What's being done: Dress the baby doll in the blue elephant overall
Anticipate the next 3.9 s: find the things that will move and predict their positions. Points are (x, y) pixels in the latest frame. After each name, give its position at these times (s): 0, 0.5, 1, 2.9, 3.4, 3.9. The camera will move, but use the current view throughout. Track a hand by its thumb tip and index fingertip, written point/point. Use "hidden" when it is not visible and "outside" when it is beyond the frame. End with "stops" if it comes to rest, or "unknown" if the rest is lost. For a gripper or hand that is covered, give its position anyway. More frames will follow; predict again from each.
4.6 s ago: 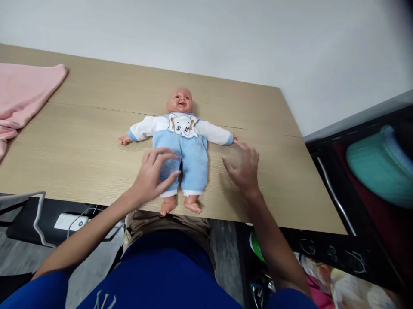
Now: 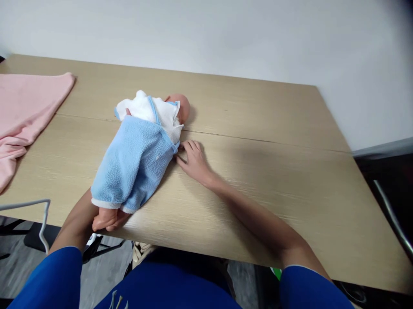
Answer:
baby doll in white clothes: hidden hidden hidden (228, 209) outside (173, 302)
blue elephant overall: hidden hidden hidden (227, 252) outside (208, 277)
right hand: (177, 156)/(177, 150) (207, 179)/(210, 168) (210, 177)/(209, 168) unknown

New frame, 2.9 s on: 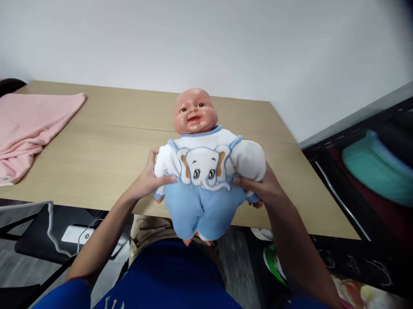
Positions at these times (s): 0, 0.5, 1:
baby doll in white clothes: (201, 167) (176, 292) (168, 267)
blue elephant overall: (203, 196) (195, 253) (197, 243)

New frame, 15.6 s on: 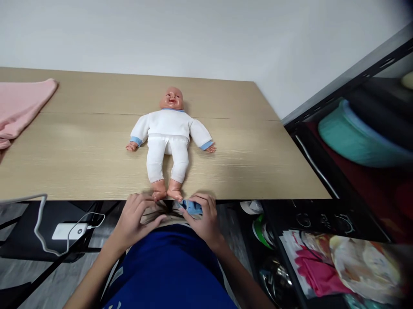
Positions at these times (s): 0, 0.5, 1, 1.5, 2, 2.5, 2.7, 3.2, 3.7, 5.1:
blue elephant overall: (192, 207) (192, 207) (192, 207) (186, 209) (190, 217) (189, 217) (184, 220) (173, 196) (175, 194) (164, 174)
left hand: (163, 215)/(158, 210) (153, 193)/(145, 191) (156, 200)/(149, 205) (174, 205)/(173, 197) (177, 205)/(174, 203) (178, 227)/(182, 222) (180, 240)/(193, 210) (176, 184)/(170, 179) (169, 190)/(160, 180) (160, 133)/(167, 130)
right hand: (183, 206)/(189, 200) (188, 190)/(194, 188) (199, 202)/(201, 209) (192, 207)/(192, 205) (208, 213)/(208, 201) (204, 214)/(197, 210) (203, 219)/(190, 213) (203, 178)/(197, 175) (192, 176)/(186, 176) unknown

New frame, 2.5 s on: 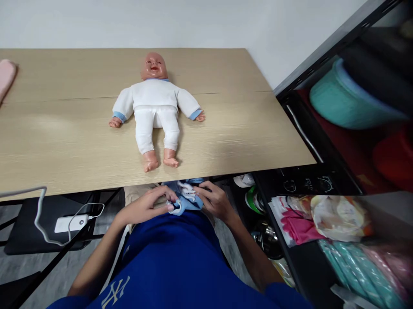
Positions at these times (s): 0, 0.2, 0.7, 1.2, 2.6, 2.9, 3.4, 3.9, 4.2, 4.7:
blue elephant overall: (184, 197) (177, 200) (162, 177) (162, 175) (150, 157) (156, 143) (156, 151) (156, 150) (159, 150) (156, 153)
left hand: (173, 206)/(177, 202) (175, 217)/(184, 188) (164, 164)/(157, 160) (157, 171)/(147, 162) (136, 107)/(148, 108) (150, 116)/(158, 103) (141, 160)/(146, 140) (149, 152)/(154, 131) (149, 137)/(150, 140) (141, 154)/(149, 141)
right hand: (198, 192)/(192, 189) (196, 196)/(183, 191) (192, 156)/(185, 153) (177, 152)/(171, 154) unknown

